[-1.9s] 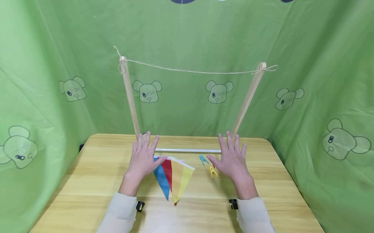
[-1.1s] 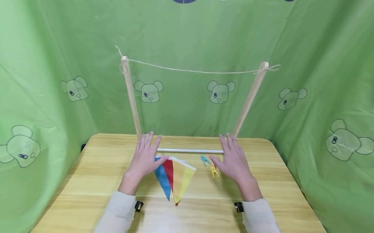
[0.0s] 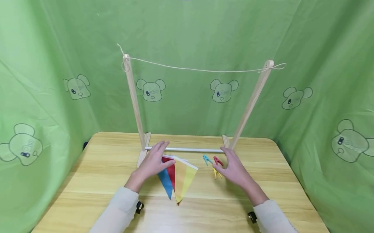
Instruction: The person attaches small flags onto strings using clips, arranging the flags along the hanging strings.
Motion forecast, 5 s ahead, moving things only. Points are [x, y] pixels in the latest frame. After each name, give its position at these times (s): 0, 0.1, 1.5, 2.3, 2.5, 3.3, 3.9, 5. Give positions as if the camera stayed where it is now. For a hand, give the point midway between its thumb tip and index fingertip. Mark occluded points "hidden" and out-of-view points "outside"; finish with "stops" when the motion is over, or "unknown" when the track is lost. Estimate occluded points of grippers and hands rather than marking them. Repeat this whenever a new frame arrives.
left hand: [182, 151] [182, 151] [186, 156] [187, 158] stops
right hand: [226, 155] [225, 158] [224, 173] stops

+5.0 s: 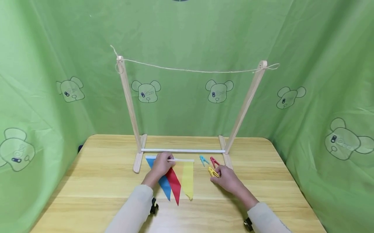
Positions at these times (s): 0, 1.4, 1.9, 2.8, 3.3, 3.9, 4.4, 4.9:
yellow triangular flag: [185, 173] [183, 168] [183, 166] [185, 153] [187, 149] [191, 144] [195, 142] [200, 139]
yellow clip: [213, 172] [216, 160] [219, 154] [223, 144] [224, 137] [227, 129] [231, 121] [234, 111]
left hand: [183, 161] [183, 155] [184, 152] [186, 143] [189, 139] [193, 133] [198, 130] [203, 126]
right hand: [222, 175] [226, 161] [229, 155] [233, 144] [235, 138] [238, 130] [242, 122] [246, 113]

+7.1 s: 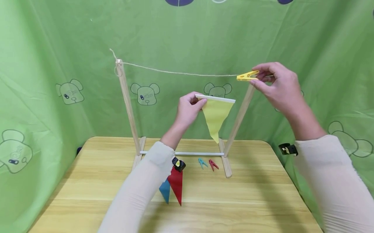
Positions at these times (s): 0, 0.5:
yellow clip: [248, 76] [250, 69]
right hand: [261, 77] [262, 70]

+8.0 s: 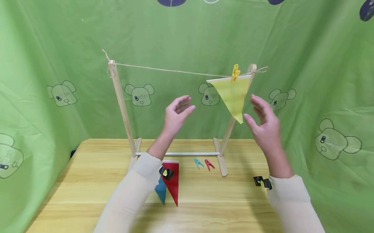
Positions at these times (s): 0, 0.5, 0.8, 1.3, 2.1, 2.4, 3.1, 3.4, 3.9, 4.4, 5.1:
left hand: [201, 101] [195, 112] [193, 121] [186, 132] [178, 144] [175, 149] [165, 157] [165, 158] [165, 159] stops
right hand: [256, 107] [250, 120] [243, 127] [232, 138] [220, 153] [217, 156] [217, 159] [217, 161] [217, 165] stops

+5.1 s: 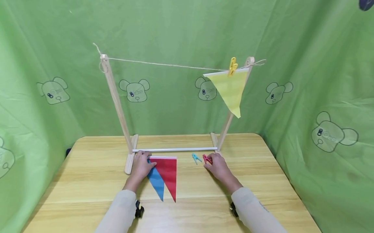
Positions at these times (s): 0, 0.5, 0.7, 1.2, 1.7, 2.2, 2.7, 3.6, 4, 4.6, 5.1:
right hand: [215, 162] [215, 162] [215, 162] [214, 162] [215, 162] [215, 161] [215, 161] [216, 159] [218, 158] [218, 156] [219, 153]

